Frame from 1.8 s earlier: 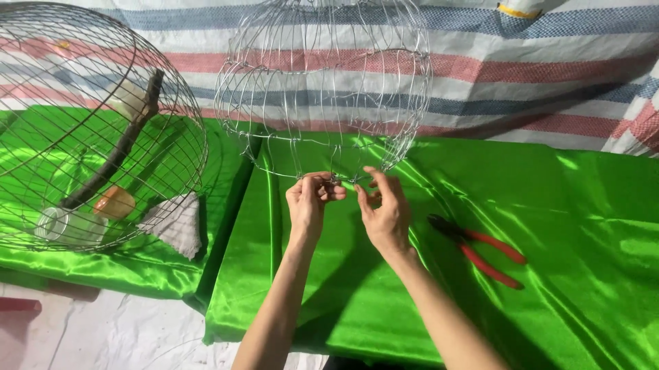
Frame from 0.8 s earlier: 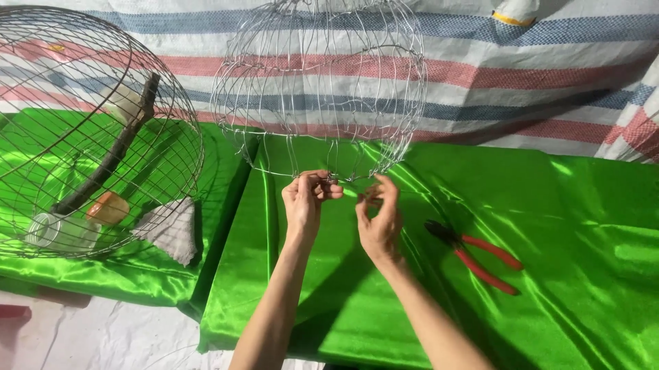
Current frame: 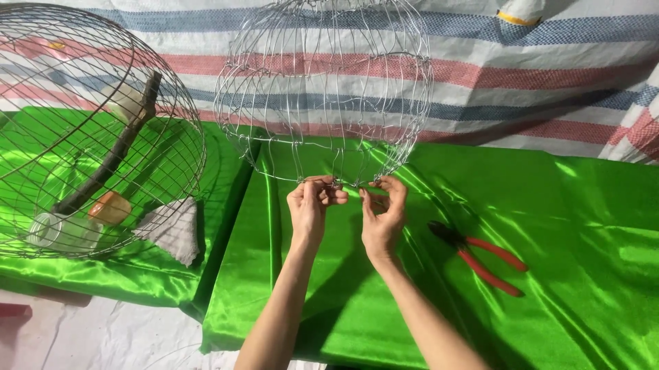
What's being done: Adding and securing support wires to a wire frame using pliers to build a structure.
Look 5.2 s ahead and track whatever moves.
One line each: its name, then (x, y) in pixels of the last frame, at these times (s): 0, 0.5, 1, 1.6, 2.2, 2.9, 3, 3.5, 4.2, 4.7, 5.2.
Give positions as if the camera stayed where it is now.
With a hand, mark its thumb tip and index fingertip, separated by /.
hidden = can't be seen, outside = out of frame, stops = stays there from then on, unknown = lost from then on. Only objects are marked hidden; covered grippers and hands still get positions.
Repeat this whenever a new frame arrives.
silver wire cage frame: (323, 88) (319, 88) (318, 93) (320, 104) (323, 101) (322, 99) (322, 99) (319, 101) (325, 99) (324, 99) (330, 100)
left hand: (319, 180)/(334, 181) (319, 185)/(333, 185) (318, 194)/(332, 195) (317, 203)/(330, 205) (318, 205)/(331, 205) (319, 204)/(330, 204) (319, 205)/(332, 205) (319, 203)/(332, 202) (322, 203)/(331, 201) stops
right hand: (365, 193)/(383, 179) (371, 192)/(386, 168) (370, 201)/(368, 187) (368, 213)/(366, 200) (371, 210)/(363, 202) (363, 211)/(365, 206) (365, 211)/(368, 207) (367, 219)/(373, 199) (342, 207)/(341, 203) (337, 203)/(336, 200) (341, 200)/(336, 194)

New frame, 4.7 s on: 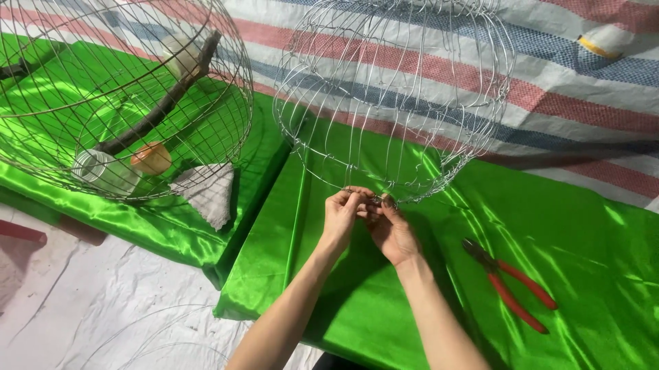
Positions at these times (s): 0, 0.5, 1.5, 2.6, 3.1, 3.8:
right hand: (382, 199)/(381, 196) (386, 197)/(381, 190) (390, 199)/(402, 189) (404, 205)/(402, 193) (399, 206)/(399, 191) (407, 200)/(405, 188)

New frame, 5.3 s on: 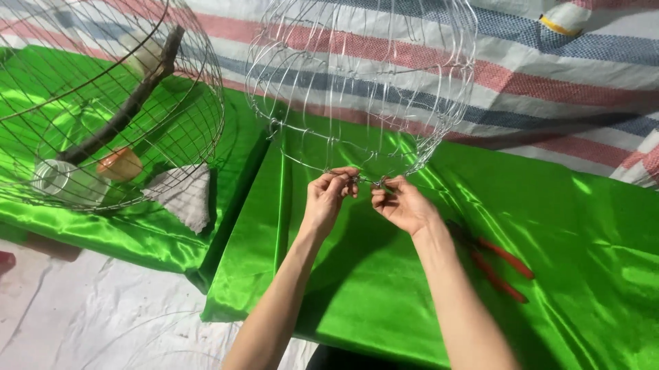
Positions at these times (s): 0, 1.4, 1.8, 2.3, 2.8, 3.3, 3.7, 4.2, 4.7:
right hand: (385, 184)/(388, 184) (386, 180)/(375, 174) (380, 185)/(389, 172) (382, 183)/(388, 176) (382, 185)/(390, 174) (402, 189)/(395, 169) (405, 185)/(408, 171) (409, 170)/(418, 156) (404, 166)/(405, 157)

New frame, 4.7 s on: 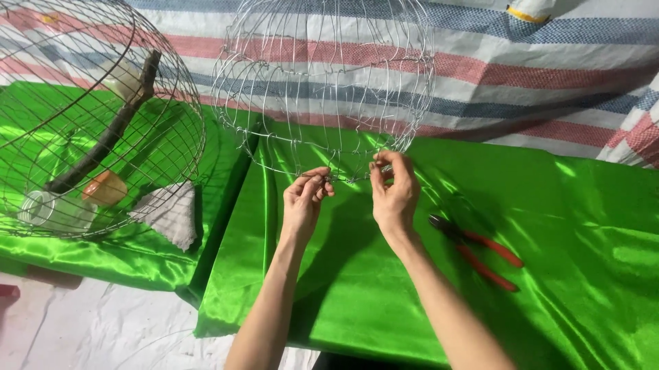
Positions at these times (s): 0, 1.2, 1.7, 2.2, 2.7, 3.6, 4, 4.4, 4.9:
silver wire cage frame: (324, 80) (328, 70) (325, 74) (328, 73) (332, 66) (330, 55) stops
red-handled pliers: (473, 249) (473, 249) (462, 240) (471, 244) (464, 246) (383, 191) (389, 188) (395, 188) (393, 181)
left hand: (319, 177)/(325, 171) (320, 166)/(325, 160) (319, 164)/(326, 160) (322, 165)/(327, 161) (324, 165)/(330, 161) (324, 144)/(329, 138) stops
right hand: (377, 167)/(376, 157) (368, 178)/(365, 170) (460, 249)/(471, 229) (494, 276)/(489, 236) (493, 261)/(489, 245) (376, 202)/(376, 197) (377, 200)/(382, 196) (391, 200)/(387, 202) (383, 191)/(385, 188)

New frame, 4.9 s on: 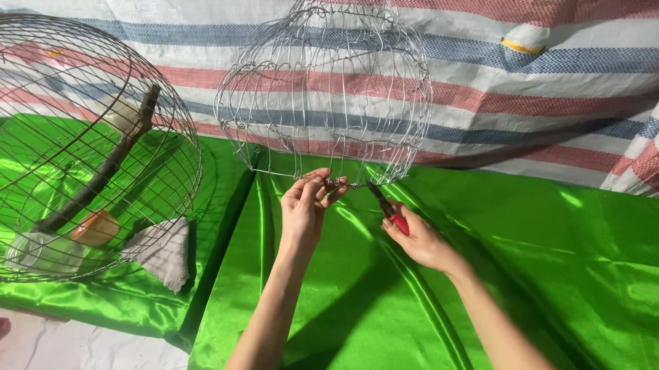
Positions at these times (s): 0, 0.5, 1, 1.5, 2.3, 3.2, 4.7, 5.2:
right hand: (382, 227)/(385, 223) (380, 218)/(382, 214) stops

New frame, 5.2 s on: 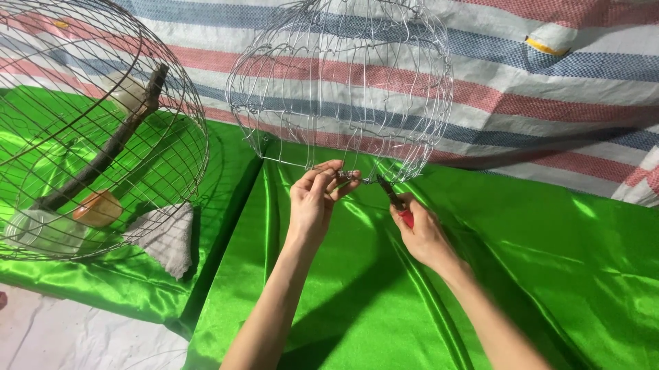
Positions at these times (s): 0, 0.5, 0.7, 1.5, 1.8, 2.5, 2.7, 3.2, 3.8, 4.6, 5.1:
left hand: (334, 170)/(339, 165) (334, 169)/(340, 162) (334, 169)/(339, 162) (332, 168)/(339, 162) (333, 168)/(339, 162) (332, 169)/(339, 163) (332, 169)/(339, 163) (331, 170)/(338, 163) (330, 169)/(338, 162) (328, 170)/(337, 162) (370, 181)/(338, 170)
right hand: (392, 214)/(393, 210) (393, 215)/(394, 215) (394, 215)/(393, 215) (388, 214)/(389, 210) (392, 214)/(390, 215) (387, 216)/(388, 220) (380, 215)/(381, 221) (386, 215)/(382, 216) (391, 219)/(391, 220) (393, 215)/(390, 215) (399, 221)/(395, 214)

